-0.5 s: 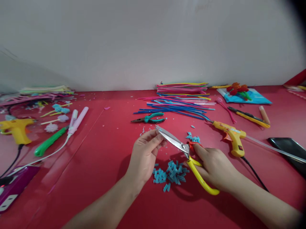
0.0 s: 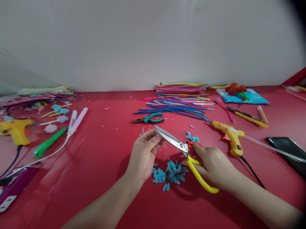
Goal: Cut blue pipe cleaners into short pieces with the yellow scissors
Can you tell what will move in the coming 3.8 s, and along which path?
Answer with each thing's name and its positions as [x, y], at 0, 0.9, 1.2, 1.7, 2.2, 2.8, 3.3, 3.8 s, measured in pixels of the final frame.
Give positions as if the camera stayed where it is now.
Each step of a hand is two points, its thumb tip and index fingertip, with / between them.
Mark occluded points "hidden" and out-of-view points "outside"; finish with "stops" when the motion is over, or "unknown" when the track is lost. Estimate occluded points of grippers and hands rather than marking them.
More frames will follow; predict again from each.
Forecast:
yellow-handled scissors: [186, 151] [196, 146] [192, 148] [185, 150] [186, 151] [186, 150] [187, 150] [198, 141]
short light blue pipe cleaner piece: [156, 130] [188, 156] [183, 151] [160, 132] [160, 131] [157, 130] [157, 130] [181, 150]
left hand: [144, 136]/[144, 132] [171, 157]/[170, 155] [166, 154]/[165, 153] [145, 138]/[146, 135] [145, 137]/[146, 135] [146, 137]/[146, 134] [145, 137]/[147, 134] [164, 152]/[166, 152]
right hand: [172, 160]/[180, 158] [172, 155]/[175, 156] [171, 157]/[177, 157] [171, 159]/[176, 152] [172, 158]/[177, 154] [172, 159]/[179, 156] [172, 159]/[182, 157] [172, 150]/[171, 152]

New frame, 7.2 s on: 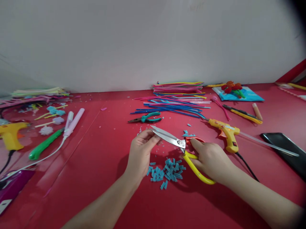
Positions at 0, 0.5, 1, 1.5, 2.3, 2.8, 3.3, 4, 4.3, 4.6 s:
yellow-handled scissors: [183, 147] [183, 147] [183, 146] [190, 143] [187, 142] [186, 145] [182, 146] stops
short light blue pipe cleaner piece: [154, 130] [154, 130] [155, 130] [180, 152] [181, 153] [179, 153] [157, 133] [154, 129] stops
left hand: [143, 136]/[144, 133] [143, 136]/[144, 133] [143, 136]/[144, 132] [164, 154]/[163, 155] [162, 155]/[164, 157] [164, 155]/[163, 155] [144, 138]/[144, 136] [141, 136]/[141, 133] stops
right hand: [168, 156]/[179, 152] [169, 156]/[178, 153] [169, 155]/[179, 153] [167, 150]/[168, 150] [169, 152]/[170, 153] [165, 153]/[170, 153] [167, 154]/[172, 149] [167, 156]/[174, 152] stops

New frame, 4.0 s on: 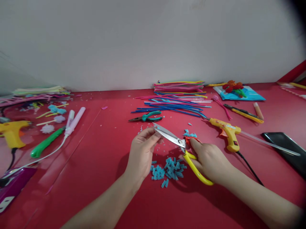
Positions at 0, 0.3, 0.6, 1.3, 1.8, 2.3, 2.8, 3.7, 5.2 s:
yellow-handled scissors: [183, 146] [183, 146] [183, 146] [197, 138] [192, 143] [183, 146] [182, 146] [183, 147] [206, 128]
short light blue pipe cleaner piece: [155, 128] [155, 128] [155, 128] [182, 149] [184, 154] [159, 128] [157, 129] [155, 129] [180, 149]
left hand: [142, 135]/[143, 131] [142, 134]/[143, 131] [142, 134]/[143, 131] [164, 150]/[167, 152] [167, 156]/[166, 154] [144, 135]/[145, 134] [143, 134]/[145, 133] [143, 134]/[145, 131] [162, 150]/[161, 152]
right hand: [168, 155]/[175, 151] [168, 155]/[175, 151] [168, 155]/[176, 152] [169, 146]/[168, 147] [168, 150]/[171, 151] [167, 155]/[174, 150] [167, 156]/[174, 152] [168, 155]/[177, 154] [178, 139]/[183, 144]

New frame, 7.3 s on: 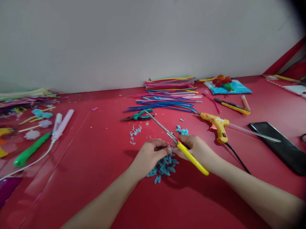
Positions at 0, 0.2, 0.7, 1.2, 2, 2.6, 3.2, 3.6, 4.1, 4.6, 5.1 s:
yellow-handled scissors: [176, 141] [176, 140] [180, 141] [179, 139] [173, 140] [173, 140] [173, 141] [173, 141] [179, 133] [183, 133] [180, 135]
short light blue pipe cleaner piece: [171, 150] [171, 150] [172, 151] [171, 146] [148, 126] [144, 126] [145, 127] [145, 127] [165, 140] [174, 150] [170, 146]
left hand: [155, 148]/[156, 149] [155, 146]/[156, 150] [157, 149]/[157, 152] [155, 148]/[153, 148] [132, 133]/[132, 131] [132, 133]/[131, 132] [131, 133]/[131, 131] [132, 132]/[131, 130] [146, 139]/[148, 140] [156, 150]/[159, 151] [155, 149]/[156, 148]
right hand: [159, 150]/[165, 151] [159, 150]/[164, 149] [162, 151]/[163, 151] [159, 148]/[161, 147] [160, 150]/[168, 144] [160, 150]/[166, 146] [159, 150]/[168, 147] [160, 150]/[169, 148] [157, 145]/[159, 146] [158, 145]/[161, 149] [159, 145]/[163, 146]

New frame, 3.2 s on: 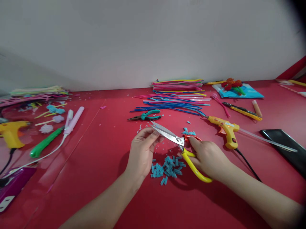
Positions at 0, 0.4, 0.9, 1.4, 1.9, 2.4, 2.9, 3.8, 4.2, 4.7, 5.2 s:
yellow-handled scissors: [182, 144] [181, 144] [189, 136] [193, 136] [190, 139] [181, 143] [182, 143] [183, 142] [195, 135] [190, 139] [182, 143]
short light blue pipe cleaner piece: [154, 128] [155, 128] [175, 142] [184, 153] [179, 149] [156, 128] [155, 127] [157, 129] [180, 146] [181, 149] [157, 128]
left hand: [141, 133]/[141, 131] [141, 133]/[141, 130] [155, 141]/[157, 141] [165, 152]/[167, 153] [164, 150]/[164, 150] [143, 134]/[144, 132] [142, 134]/[143, 132] [144, 134]/[146, 131] [163, 147]/[166, 149] [167, 152]/[166, 152] [144, 134]/[146, 132]
right hand: [167, 152]/[175, 150] [167, 152]/[176, 150] [166, 147]/[168, 148] [168, 147]/[170, 151] [167, 147]/[172, 149] [167, 151]/[173, 146] [167, 153]/[175, 147] [169, 149]/[176, 148] [168, 146]/[166, 145] [167, 149]/[171, 151] [167, 152]/[175, 147]

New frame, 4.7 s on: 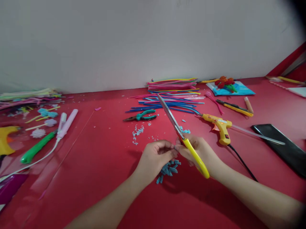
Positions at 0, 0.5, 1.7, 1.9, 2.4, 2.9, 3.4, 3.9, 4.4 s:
yellow-handled scissors: [183, 137] [176, 141] [177, 142] [177, 141] [187, 131] [182, 136] [175, 140] stops
short light blue pipe cleaner piece: [174, 147] [150, 127] [148, 127] [149, 128] [175, 147] [172, 147] [150, 128] stops
left hand: [160, 150]/[160, 150] [138, 133]/[139, 131] [136, 133]/[137, 130] [136, 132]/[138, 129] [157, 147]/[161, 150] [159, 149]/[159, 149] [136, 133]/[138, 132] [134, 132]/[136, 130] [134, 132]/[135, 129]
right hand: [160, 147]/[165, 149] [161, 151]/[169, 145] [162, 151]/[172, 148] [164, 149]/[173, 148] [161, 142]/[161, 146] [160, 146]/[166, 149] [161, 149]/[168, 144] [159, 152]/[168, 147] [161, 151]/[169, 147]

